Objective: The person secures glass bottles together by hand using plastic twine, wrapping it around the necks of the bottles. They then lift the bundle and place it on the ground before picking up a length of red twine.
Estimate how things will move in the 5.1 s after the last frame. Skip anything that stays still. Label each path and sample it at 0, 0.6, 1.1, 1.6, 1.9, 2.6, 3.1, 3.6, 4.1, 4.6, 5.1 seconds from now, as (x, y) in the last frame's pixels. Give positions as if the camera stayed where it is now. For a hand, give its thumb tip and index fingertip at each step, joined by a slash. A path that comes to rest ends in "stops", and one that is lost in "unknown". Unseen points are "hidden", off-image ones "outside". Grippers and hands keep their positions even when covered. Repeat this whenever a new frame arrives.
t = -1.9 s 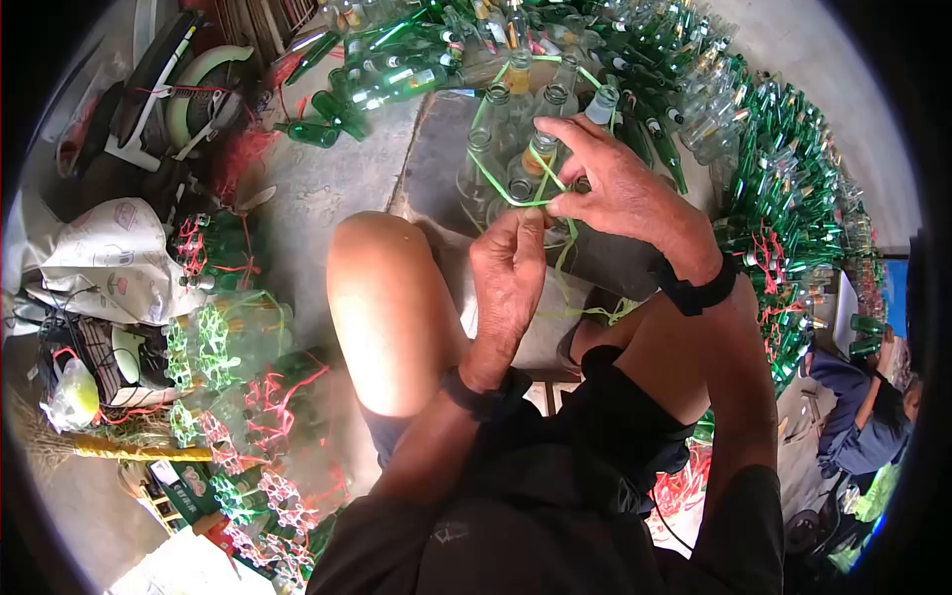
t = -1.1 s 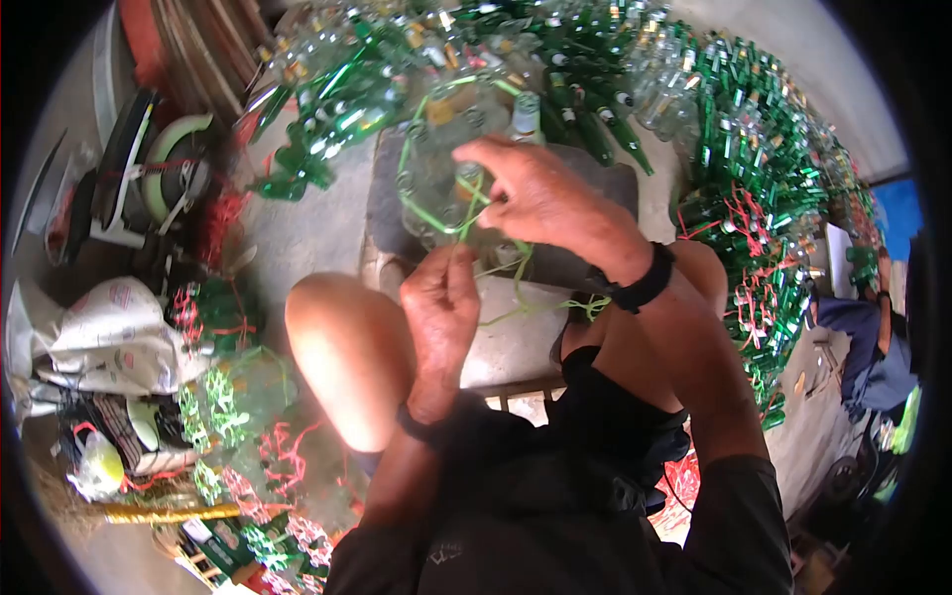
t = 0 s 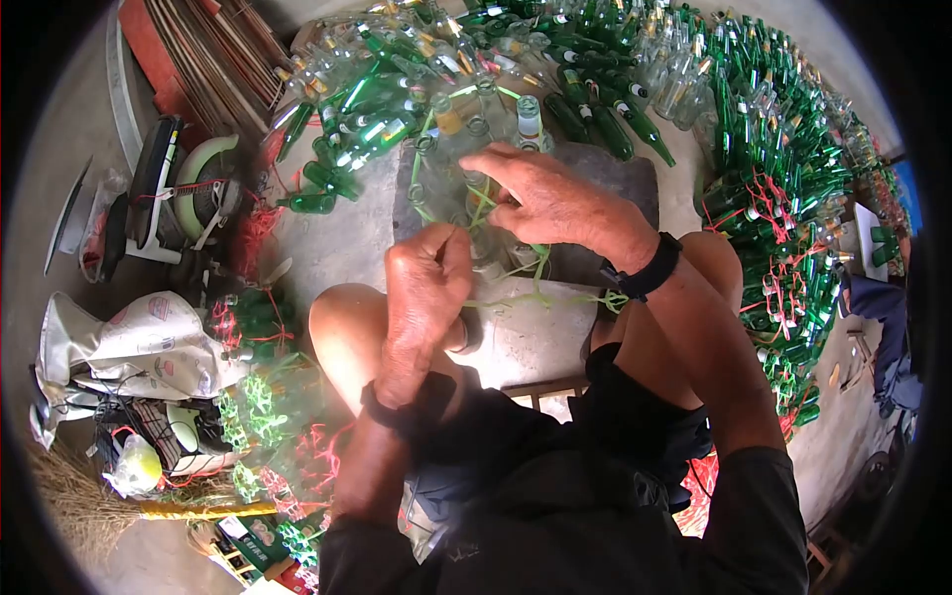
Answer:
bundle of clear glass bottles: (476, 161) (476, 164) (477, 169) (474, 173) (474, 176) stops
green plastic twine: (479, 217) (478, 213) (474, 218) (470, 224) (469, 228) (469, 237) stops
left hand: (459, 238)/(460, 245) (447, 208)/(444, 214) (453, 199)/(452, 202) (448, 209)/(446, 210) (445, 213)/(444, 215) (444, 224)/(448, 223) (444, 229)/(448, 225) (443, 230)/(450, 223) (440, 235)/(442, 230) (444, 242)/(445, 239) (444, 242)/(445, 243)
right hand: (498, 209)/(465, 164) (496, 209)/(466, 164) (498, 208)/(464, 163) (496, 216)/(478, 208) (487, 220)/(483, 213) (480, 239)/(486, 224) (482, 238)/(487, 225) (490, 231)/(491, 222) (489, 226)/(489, 218) (491, 220)/(489, 218) (497, 217)/(486, 215)

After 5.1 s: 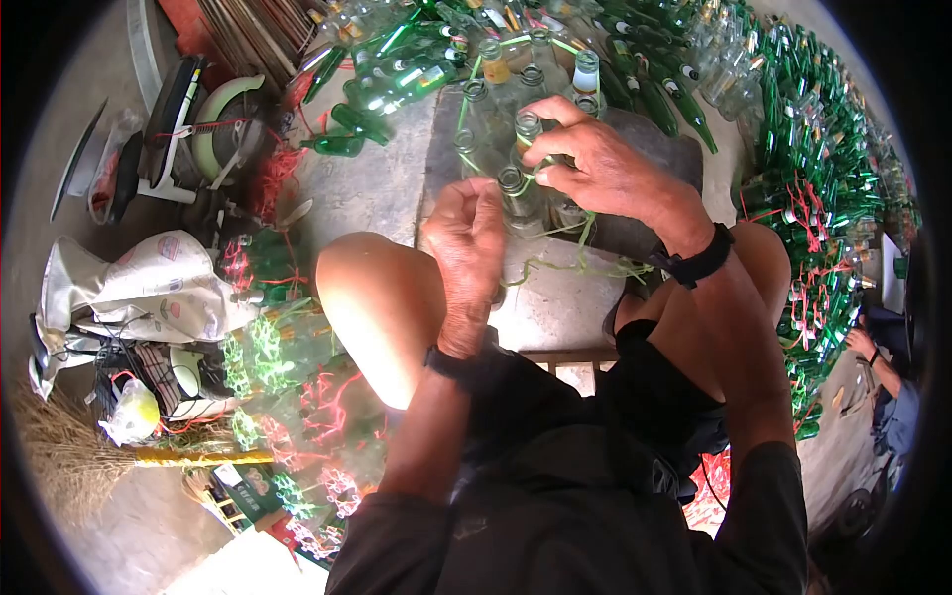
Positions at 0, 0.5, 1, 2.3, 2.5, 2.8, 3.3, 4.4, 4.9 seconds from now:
green plastic twine: (519, 190) (519, 192) (518, 193) (509, 174) (510, 174) (508, 172) (515, 157) (513, 160) (503, 168)
left hand: (490, 188)/(490, 189) (495, 193)/(494, 193) (493, 195)/(495, 193) (504, 171)/(506, 172) (506, 167)/(509, 175) (505, 162)/(511, 178) (504, 161)/(515, 174) (492, 176)/(500, 176) (481, 181)/(488, 180)
right hand: (552, 168)/(539, 165) (552, 162)/(539, 155) (552, 159)/(538, 152) (532, 151)/(510, 163) (533, 153)/(515, 160) (534, 144)/(540, 143) (557, 116)/(570, 107) (547, 100)/(554, 109) (511, 178)/(509, 117)

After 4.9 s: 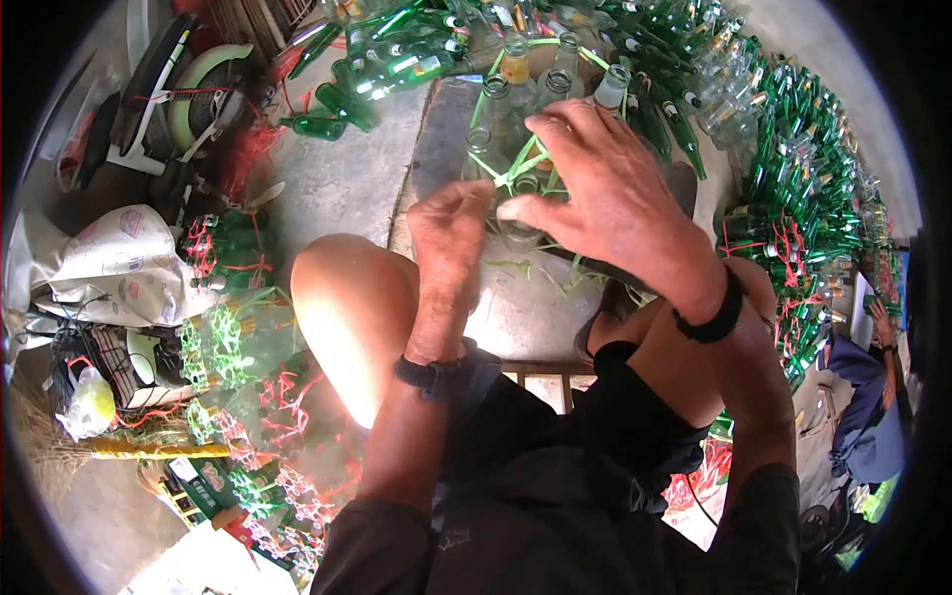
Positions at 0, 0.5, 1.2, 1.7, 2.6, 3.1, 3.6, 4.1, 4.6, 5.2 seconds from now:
bundle of clear glass bottles: (541, 141) (541, 151) (542, 136) (541, 136) (539, 133) (542, 132) (543, 123) (543, 116) (542, 122) (540, 124)
green plastic twine: (510, 176) (505, 175) (513, 179) (511, 173) (499, 165) (498, 163) (508, 152) (508, 156) stops
left hand: (485, 186)/(491, 187) (479, 186)/(487, 186) (484, 198)/(488, 199) (478, 188)/(484, 191) (459, 177)/(464, 182) (451, 173)/(449, 176) (473, 115)/(457, 115) (464, 118)/(459, 119) (459, 149)/(456, 157) (475, 144)/(468, 143)
right hand: (527, 191)/(536, 125) (518, 186)/(537, 147) (539, 176)/(538, 136) (529, 189)/(541, 126) (528, 170)/(539, 125) (530, 168)/(539, 121) (538, 162)/(544, 126) (539, 164)/(545, 126) (534, 169)/(544, 119) (532, 173)/(544, 120)

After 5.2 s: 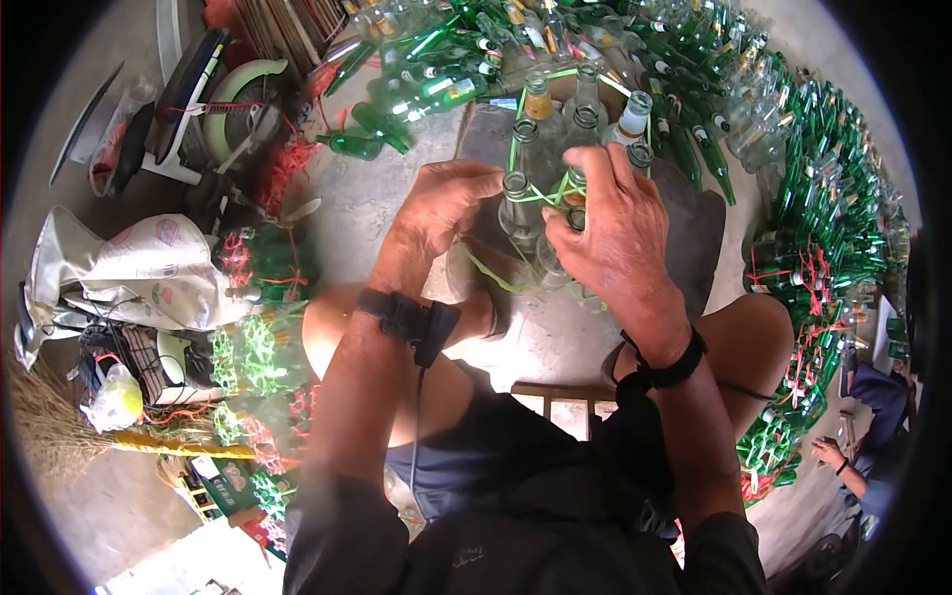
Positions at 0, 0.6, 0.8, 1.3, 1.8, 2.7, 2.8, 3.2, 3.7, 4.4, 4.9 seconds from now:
green plastic twine: (538, 196) (546, 194) (544, 194) (546, 193) (544, 189) (551, 176) (551, 175) (552, 175) (551, 176) (541, 179) (542, 177)
left hand: (508, 181)/(502, 178) (525, 179)/(519, 176) (524, 180)/(516, 175) (527, 179)/(527, 175) (531, 172)/(527, 171) (542, 161)/(537, 166) (542, 161)/(537, 166) (542, 163)/(538, 168) (536, 163)/(530, 171) (506, 160)/(510, 157) (512, 155)/(532, 116)
right hand: (563, 214)/(575, 162) (578, 175)/(576, 165) (570, 165)/(552, 160) (552, 173)/(531, 168) (564, 171)/(571, 165) (600, 168)/(626, 175) (600, 162)/(622, 166) (607, 155)/(628, 161) (611, 156)/(625, 163) (562, 243)/(577, 210) (561, 245)/(579, 205)

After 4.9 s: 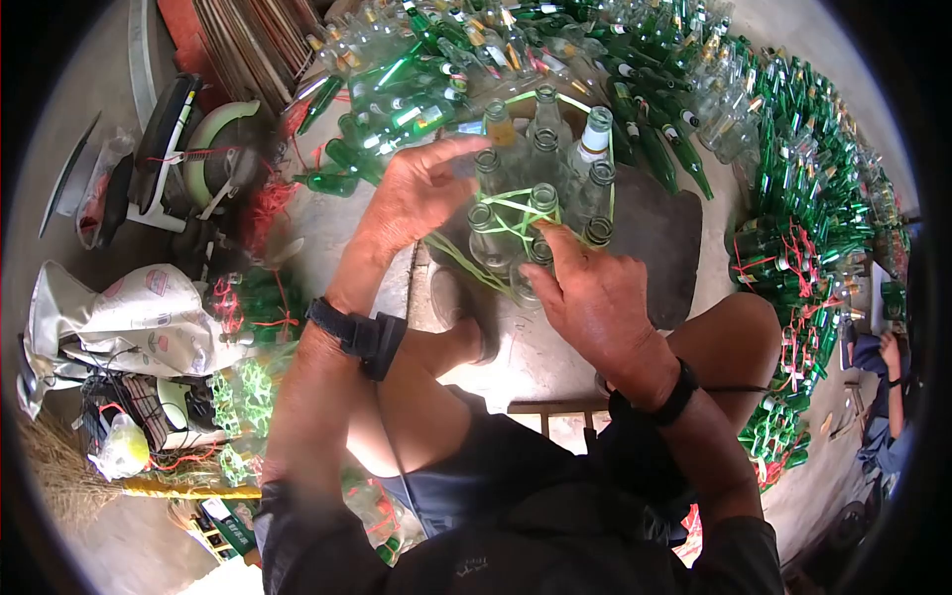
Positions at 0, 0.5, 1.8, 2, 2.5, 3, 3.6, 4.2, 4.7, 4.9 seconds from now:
bundle of clear glass bottles: (538, 186) (538, 184) (558, 195) (559, 193) (570, 192) stops
green plastic twine: (506, 207) (504, 203) (557, 215) (560, 212) (596, 217) (611, 216) stops
left hand: (474, 188)/(490, 147) (471, 187)/(485, 149) (525, 225)/(517, 188) (526, 222)/(520, 188) (568, 242)/(561, 212) (590, 247)/(579, 217) (604, 255)/(586, 227) (598, 253)/(581, 225) (598, 252)/(585, 222) (594, 245)/(585, 212)
right hand: (529, 273)/(544, 231) (535, 267)/(547, 230) (615, 244)/(643, 212) (604, 245)/(638, 211) (648, 225)/(664, 207) (648, 208)/(669, 195) (653, 196)/(666, 175) (642, 242)/(647, 215) (632, 240)/(635, 172) (633, 231)/(636, 163)

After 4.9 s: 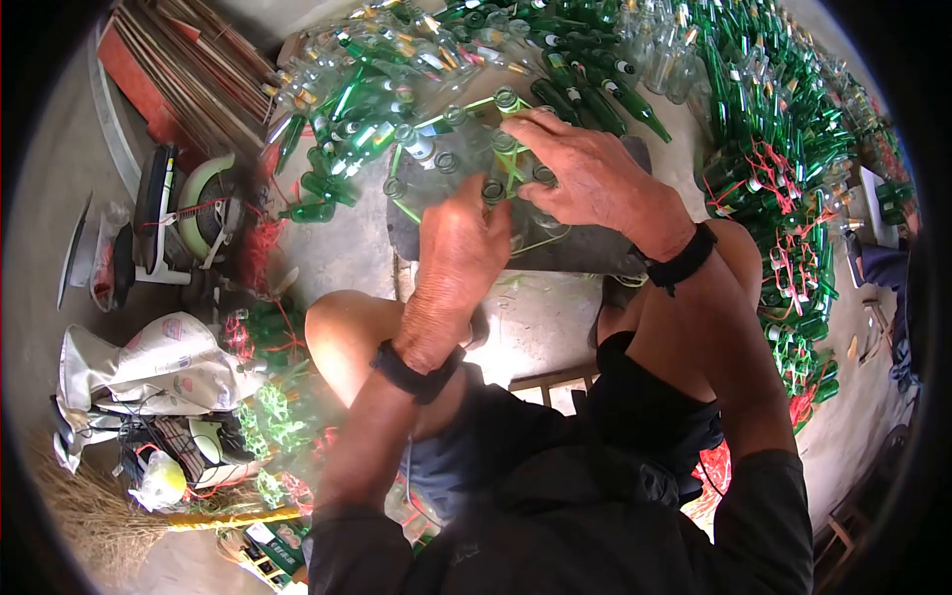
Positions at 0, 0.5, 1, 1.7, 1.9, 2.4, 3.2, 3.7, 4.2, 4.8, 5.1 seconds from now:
green plastic twine: (509, 174) (509, 179) (501, 188) (499, 192) (498, 193) (498, 196) (497, 197) stops
left hand: (499, 203)/(484, 177) (494, 178)/(496, 168) (492, 161)/(486, 157) (480, 175)/(468, 175) (474, 180)/(458, 186) (459, 187)/(449, 194) (464, 194)/(444, 204) (462, 214)/(459, 226) (467, 230)/(473, 232) (478, 230)/(487, 235) (479, 226)/(484, 239)
right hand: (534, 180)/(512, 118) (528, 171)/(519, 129) (527, 170)/(524, 136) (532, 169)/(522, 133) (532, 172)/(522, 131) (531, 175)/(521, 130) (532, 173)/(520, 130) (525, 175)/(518, 128) (523, 177)/(519, 127) (519, 179)/(514, 128) (517, 181)/(512, 128)

